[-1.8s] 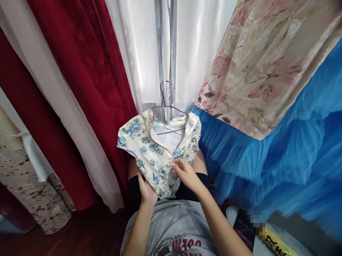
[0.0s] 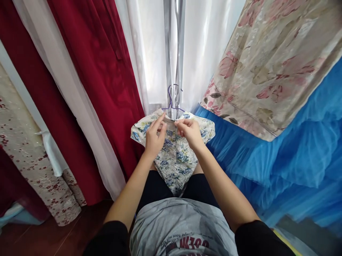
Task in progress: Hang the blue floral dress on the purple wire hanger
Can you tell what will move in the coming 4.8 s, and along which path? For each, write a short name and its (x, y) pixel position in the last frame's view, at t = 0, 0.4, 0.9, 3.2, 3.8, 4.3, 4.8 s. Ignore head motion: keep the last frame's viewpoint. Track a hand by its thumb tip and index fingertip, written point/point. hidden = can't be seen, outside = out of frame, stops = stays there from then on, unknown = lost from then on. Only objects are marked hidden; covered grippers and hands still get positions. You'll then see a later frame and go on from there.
blue floral dress: (174, 151) (170, 150) (182, 152) (177, 149) (165, 151) (134, 183) (176, 145)
purple wire hanger: (172, 110) (172, 110) (172, 110) (170, 114) (141, 112) (149, 146) (186, 105)
left hand: (167, 129)/(168, 120) (146, 107)/(148, 108) (155, 144)/(156, 144) (149, 114)/(147, 118) (138, 104)/(137, 116) (177, 117)/(184, 123) (141, 124)/(152, 121)
right hand: (176, 124)/(176, 128) (173, 135)/(174, 138) (189, 154)/(190, 158) (212, 122)/(198, 129) (183, 143)/(176, 141) (183, 151)/(181, 136) (211, 123)/(221, 119)

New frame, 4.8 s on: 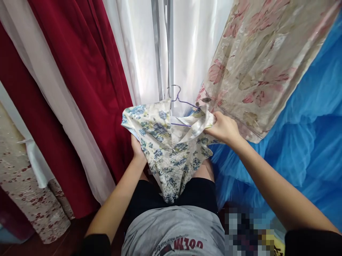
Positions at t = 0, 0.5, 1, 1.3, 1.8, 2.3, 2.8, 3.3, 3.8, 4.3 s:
blue floral dress: (168, 148) (176, 154) (168, 154) (170, 149) (171, 146) (174, 149) (170, 146) (174, 153) (171, 148) (180, 156)
purple wire hanger: (177, 108) (174, 118) stops
left hand: (132, 128)/(144, 125) (164, 174)/(162, 170) (161, 177)/(158, 174) (170, 174)/(167, 168) (179, 172)/(180, 172) (177, 174)/(177, 173) (172, 176)/(174, 175) (168, 135)/(169, 128) (135, 117)/(139, 121) (147, 150)/(148, 153)
right hand: (202, 125)/(212, 121) (213, 140)/(220, 130) (178, 165)/(180, 173) (180, 169)/(180, 175) (182, 166)/(180, 172) (179, 170)/(180, 178) (176, 116)/(177, 122) (176, 127)/(176, 132) (173, 142)/(177, 147) (187, 154)/(187, 159)

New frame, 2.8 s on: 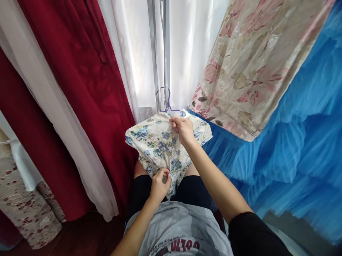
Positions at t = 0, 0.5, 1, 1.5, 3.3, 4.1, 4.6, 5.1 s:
blue floral dress: (167, 146) (170, 153) (167, 147) (176, 156) (182, 205) (189, 208) (174, 178) (161, 149)
left hand: (169, 176)/(170, 175) (164, 135)/(165, 127) (130, 116)/(134, 120) (143, 150)/(144, 153) (192, 166)/(201, 179) unknown
right hand: (173, 115)/(173, 121) (172, 126)/(173, 131) (170, 141)/(174, 146) (183, 154)/(184, 159) (183, 214)/(185, 208) (191, 226)/(205, 227) (193, 165)/(197, 168) (179, 132)/(183, 138)

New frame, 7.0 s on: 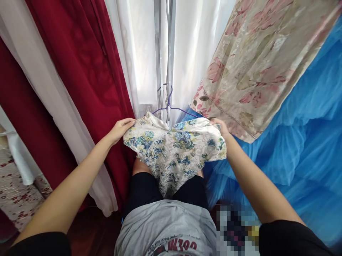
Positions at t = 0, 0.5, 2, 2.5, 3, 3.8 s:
blue floral dress: (174, 151) (170, 151) (157, 150) (153, 157) (161, 154) (157, 148)
purple wire hanger: (170, 116) (171, 115) (163, 105) (162, 112) (162, 117) (162, 117)
left hand: (137, 122)/(138, 122) (131, 127)/(136, 130) (142, 168)/(148, 158) unknown
right hand: (202, 121)/(201, 128) (209, 121)/(198, 124) (190, 193)/(181, 189) (167, 163)/(170, 171) (173, 165)/(173, 173) (159, 122)/(159, 127)

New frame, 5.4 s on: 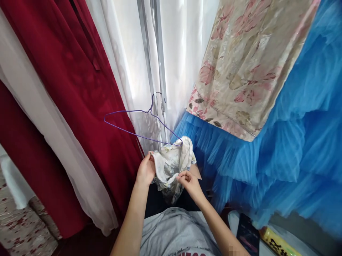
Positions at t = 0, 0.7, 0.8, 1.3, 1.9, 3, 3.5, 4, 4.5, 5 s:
blue floral dress: (172, 167) (196, 189) (198, 177) (165, 163) (162, 152) (153, 164) (121, 209) (163, 150) (165, 162) (163, 155)
purple wire hanger: (146, 125) (146, 125) (146, 125) (152, 126) (154, 120) (125, 133) (130, 168) (174, 118) (161, 128) (167, 125)
left hand: (157, 152)/(160, 156) (182, 196)/(181, 192) (171, 191)/(170, 189) (147, 171)/(142, 173) (119, 131)/(122, 128) (122, 132)/(123, 135) unknown
right hand: (176, 177)/(178, 177) (205, 177)/(207, 178) (210, 157)/(211, 159) (174, 123)/(174, 125) (176, 126)/(177, 127) (169, 181)/(162, 171) (176, 167)/(165, 141) (198, 136)/(200, 117) (194, 145)/(191, 123) (168, 180)/(170, 189)

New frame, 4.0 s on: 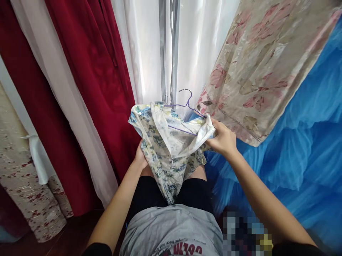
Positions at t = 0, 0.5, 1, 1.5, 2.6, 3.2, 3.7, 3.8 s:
blue floral dress: (170, 146) (170, 157) (169, 151) (173, 154) (177, 151) (172, 150) (184, 150) (186, 154)
purple wire hanger: (184, 115) (173, 123) (180, 120) stops
left hand: (142, 137)/(154, 138) (157, 164)/(153, 158) (164, 173)/(160, 168) (149, 174)/(140, 171) (170, 143)/(171, 135) (142, 111)/(144, 117) (160, 150)/(162, 153) (164, 150)/(165, 153)
right hand: (204, 135)/(207, 117) (200, 143)/(199, 122) (172, 174)/(173, 182) (180, 174)/(181, 181) (179, 126)/(179, 129) (176, 149)/(178, 153) (196, 154)/(196, 156) (202, 157)/(205, 159)

